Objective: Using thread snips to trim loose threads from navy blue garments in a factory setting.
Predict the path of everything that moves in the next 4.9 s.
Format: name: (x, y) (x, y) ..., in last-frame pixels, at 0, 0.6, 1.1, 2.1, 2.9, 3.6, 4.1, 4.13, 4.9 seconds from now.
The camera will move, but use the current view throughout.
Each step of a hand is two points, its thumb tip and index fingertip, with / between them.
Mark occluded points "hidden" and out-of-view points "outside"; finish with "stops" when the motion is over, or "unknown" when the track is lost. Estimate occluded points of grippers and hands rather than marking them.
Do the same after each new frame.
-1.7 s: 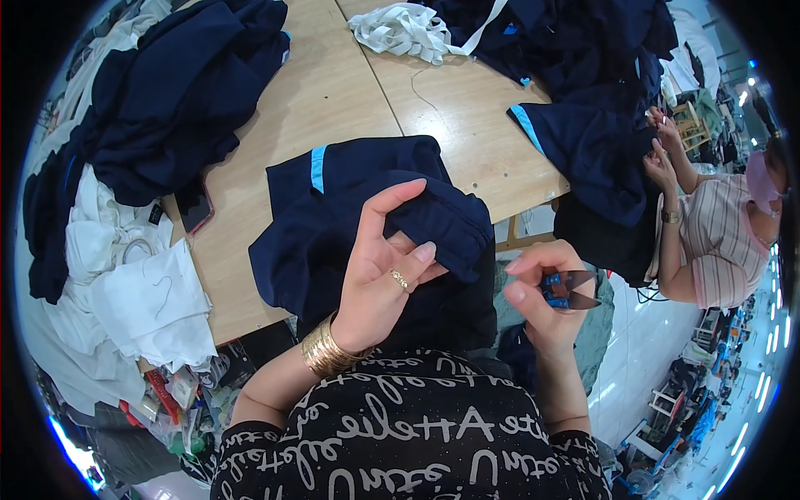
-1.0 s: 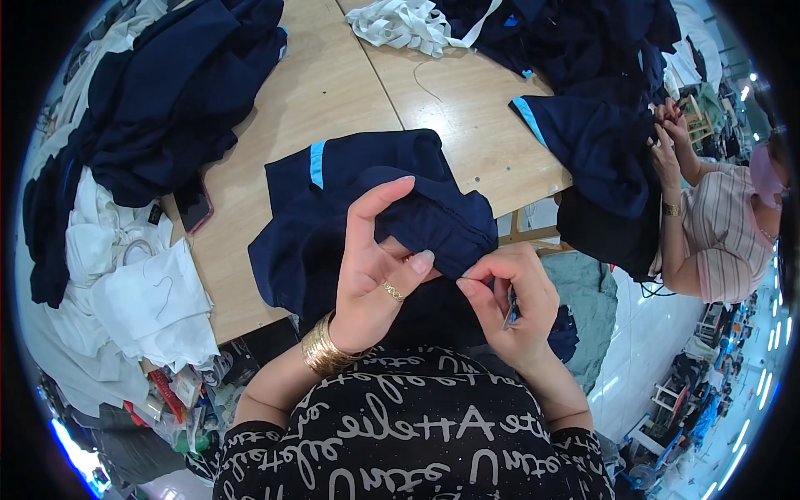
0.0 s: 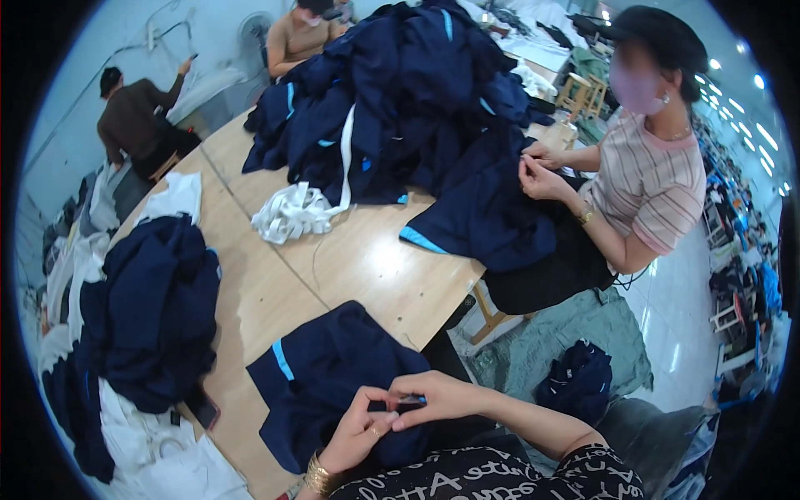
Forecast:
navy shorts with light blue stripe: (331, 375) (349, 360) (357, 354) (430, 352) (443, 358) (399, 362) (386, 358) (386, 355) (427, 377)
blue-handled thread snips: (408, 401) (469, 362) (487, 360) (546, 305) (552, 303) (490, 291) (422, 319) (424, 319) (522, 350)
left hand: (390, 415)/(387, 396) (412, 403)/(412, 407) (448, 388)/(442, 389) (506, 291)/(515, 294) (509, 299)/(517, 303) (417, 320)/(427, 320) (380, 386)/(362, 334) (380, 385)/(363, 334) (482, 323)/(491, 324)
right hand: (399, 423)/(394, 407) (450, 381)/(463, 381) (468, 375)/(464, 379) (531, 301)/(525, 300) (538, 300)/(530, 302) (459, 306)/(452, 305) (391, 332)/(382, 332) (393, 332)/(384, 331) (515, 327)/(510, 324)

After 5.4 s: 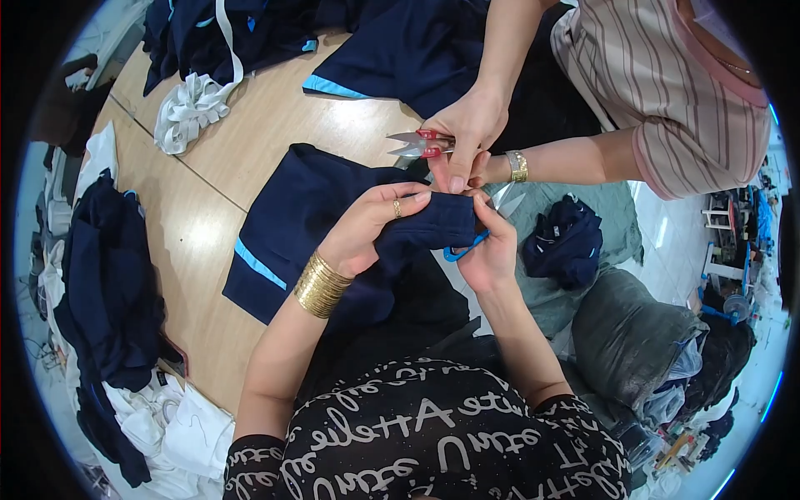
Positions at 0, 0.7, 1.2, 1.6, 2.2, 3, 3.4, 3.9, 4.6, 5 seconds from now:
navy shorts with light blue stripe: (381, 256) (379, 264) (383, 255) (375, 242) (355, 183) stops
blue-handled thread snips: (488, 225) (483, 224) (481, 223) (476, 200) (492, 201) (454, 242) (438, 251) (426, 260) (401, 271) (399, 263)
left hand: (424, 195)/(440, 195) (422, 197)/(437, 195) (420, 198)/(434, 195) (402, 165)/(420, 163) (348, 78)/(347, 67) outside unknown
right hand: (480, 195)/(472, 195) (478, 198)/(463, 190) (477, 200)/(464, 193) (464, 166)/(453, 162) (470, 181)/(457, 170) (427, 223)/(413, 216) (410, 240)/(395, 232) (395, 251)/(380, 244) (375, 271)/(362, 270) (377, 270)/(365, 269)

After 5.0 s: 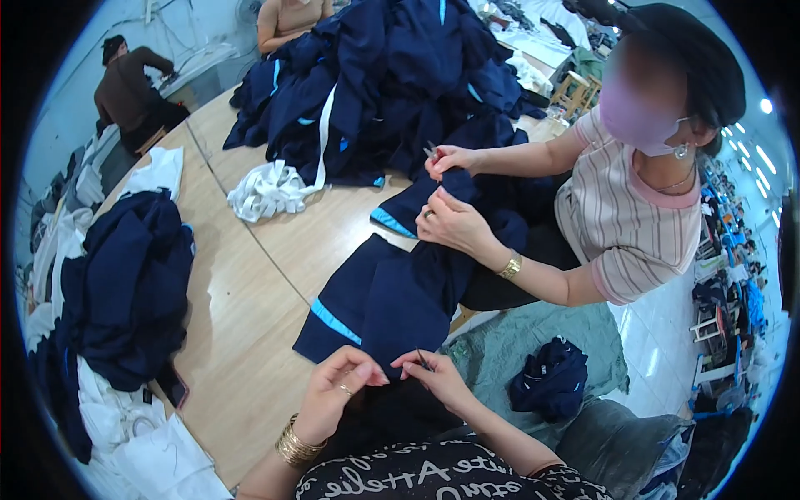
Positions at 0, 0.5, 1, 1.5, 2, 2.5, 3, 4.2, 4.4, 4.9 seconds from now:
navy shorts with light blue stripe: (394, 294) (394, 294) (394, 294) (392, 311) (377, 301) (387, 336) stops
blue-handled thread snips: (424, 362) (412, 365) (411, 370) (429, 382) (514, 348) (478, 355) (486, 353) (473, 348) stops
left hand: (366, 367)/(375, 370) (352, 350)/(359, 357) (351, 348)/(360, 351) (328, 307)/(336, 298) (430, 334)/(430, 321) (407, 395)/(415, 370) (405, 392)/(419, 369) (416, 369)/(421, 376) (414, 367)/(417, 377) (413, 368)/(413, 379)
right hand: (406, 365)/(395, 364) (396, 364)/(386, 363) (394, 368)/(384, 368) (406, 381)/(398, 379) (467, 345)/(458, 327) (447, 372)/(451, 371) (457, 364)/(457, 370) (441, 362)/(439, 367) stops

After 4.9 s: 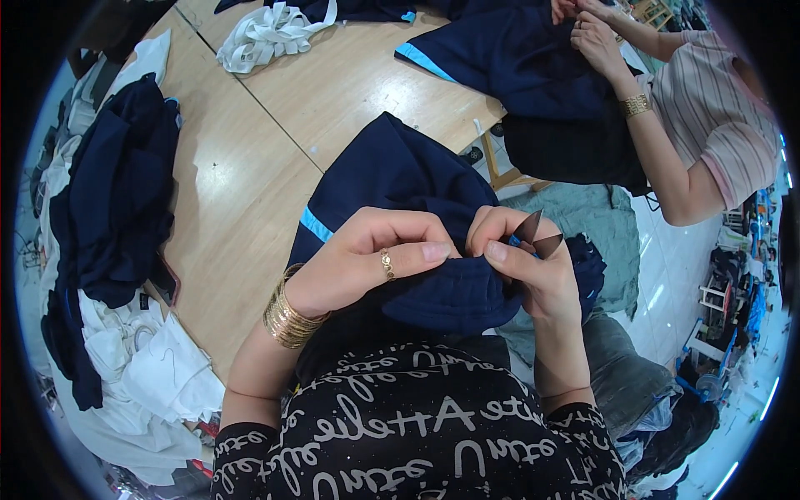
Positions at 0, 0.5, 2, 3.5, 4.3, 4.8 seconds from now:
navy shorts with light blue stripe: (406, 204) (406, 204) (402, 193) (393, 177) (392, 195) (396, 195)
blue-handled thread snips: (530, 239) (531, 240) (496, 224) (478, 233) (518, 241) (513, 254)
left hand: (438, 253)/(437, 269) (446, 261)/(446, 269) (441, 222)/(442, 224) (437, 219)/(438, 223) (435, 251)/(441, 245) (444, 247)/(448, 247)
right hand: (486, 251)/(480, 256) (486, 252)/(480, 257) (494, 244)/(518, 217) (483, 246)/(509, 221) (476, 258)/(482, 233) (504, 271)/(523, 236)

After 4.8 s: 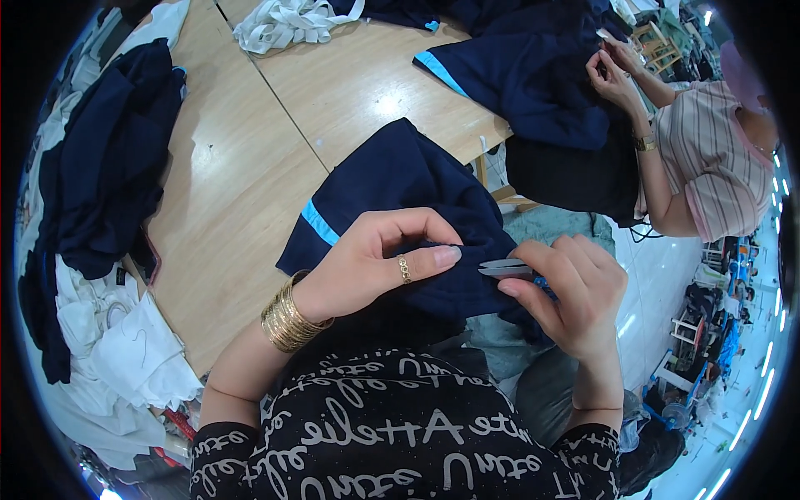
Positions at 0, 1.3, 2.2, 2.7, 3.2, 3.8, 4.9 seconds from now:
navy shorts with light blue stripe: (406, 200) (408, 202) (426, 243) (419, 245) (436, 244) (174, 274) (218, 247)
blue-handled thread snips: (515, 270) (508, 268) (564, 338) (545, 299) (681, 156) hidden hidden
left hand: (453, 256)/(453, 257) (457, 263)/(464, 260) (442, 226)/(442, 234) (431, 222)/(437, 225) (402, 272)/(428, 236) (88, 309)/(95, 302) (100, 292)/(118, 270)
right hand: (504, 285)/(527, 254) (504, 284)/(530, 255) (488, 327)/(494, 299) (497, 299)/(500, 293) (579, 168)/(600, 156) unknown

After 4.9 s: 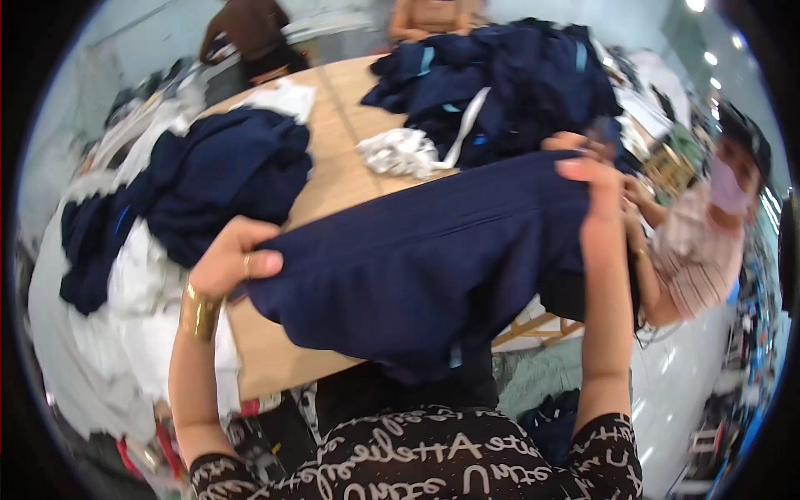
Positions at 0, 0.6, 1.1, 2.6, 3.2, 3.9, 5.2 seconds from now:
navy shorts with light blue stripe: (425, 262) (404, 267) (427, 317) (427, 316) (428, 321) (411, 295) (414, 351)
blue-handled thread snips: (600, 147) (607, 162) (448, 217) (478, 313) (477, 316) (476, 314) (394, 273)
left hand: (278, 263)/(280, 263) (243, 247)/(236, 258) (394, 287)/(403, 240) (451, 294)/(456, 299) (453, 296)/(459, 299) (393, 248)/(403, 251) (360, 263)/(364, 253)
right hand: (553, 170)/(543, 145) (582, 176)/(580, 168) (438, 252)/(435, 240) (472, 321)/(485, 305) (471, 323)/(484, 309) (452, 325)/(462, 294) (397, 276)/(404, 258)

